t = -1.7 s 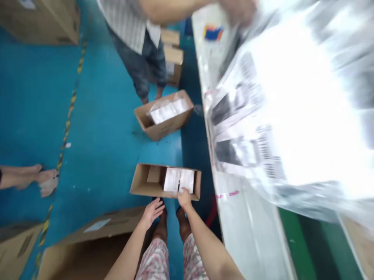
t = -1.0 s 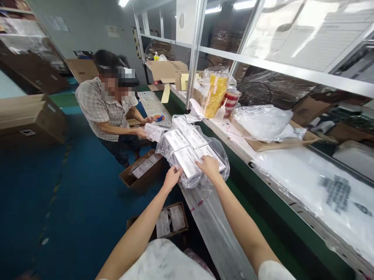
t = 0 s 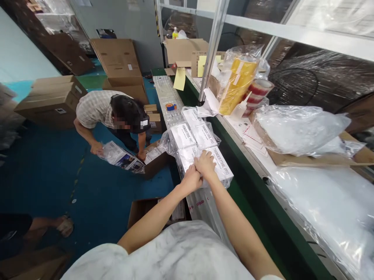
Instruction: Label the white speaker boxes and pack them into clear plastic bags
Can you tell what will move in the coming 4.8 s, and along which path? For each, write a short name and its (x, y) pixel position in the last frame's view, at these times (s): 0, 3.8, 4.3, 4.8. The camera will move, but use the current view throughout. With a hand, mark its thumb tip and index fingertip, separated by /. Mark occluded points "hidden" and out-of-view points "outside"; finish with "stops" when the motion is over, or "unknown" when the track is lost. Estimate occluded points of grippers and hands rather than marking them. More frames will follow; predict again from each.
pair of bagged white speaker boxes: (205, 164) (144, 240) (159, 214) (167, 231)
left hand: (203, 180)/(206, 174) (110, 232)/(114, 233) (130, 218)/(127, 219) (141, 213)/(146, 216)
right hand: (196, 158)/(204, 152) (129, 227)/(126, 233) (154, 201)/(156, 207) (146, 218)/(147, 225)

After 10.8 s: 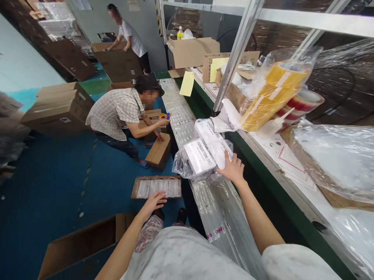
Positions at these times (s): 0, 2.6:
bagged white speaker box: (197, 158) (43, 247)
left hand: (165, 193)/(166, 193) (52, 243)/(37, 237)

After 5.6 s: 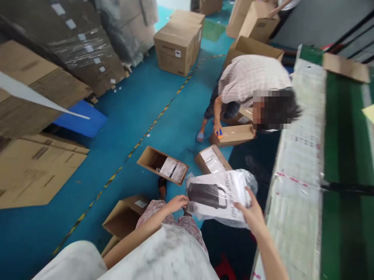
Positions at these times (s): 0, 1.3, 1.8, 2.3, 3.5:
narrow brown cardboard carton: (162, 165) hidden (237, 201) stops
bagged white speaker box: (219, 197) (155, 157) hidden hidden hidden
right hand: (235, 200)/(245, 187) (150, 191)/(151, 188) (191, 263)/(190, 267) outside unknown

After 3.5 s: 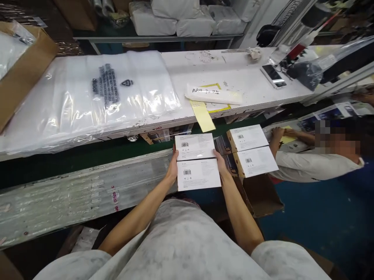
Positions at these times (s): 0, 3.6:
pair of white speaker boxes with barcodes: (197, 161) (153, 191)
left hand: (178, 149)/(183, 150) (116, 197)/(125, 183)
right hand: (212, 149)/(203, 150) (154, 179)/(161, 163)

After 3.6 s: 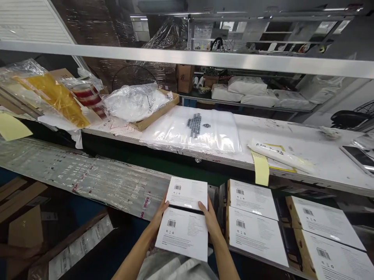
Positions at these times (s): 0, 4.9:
pair of white speaker boxes with barcodes: (185, 216) (188, 196)

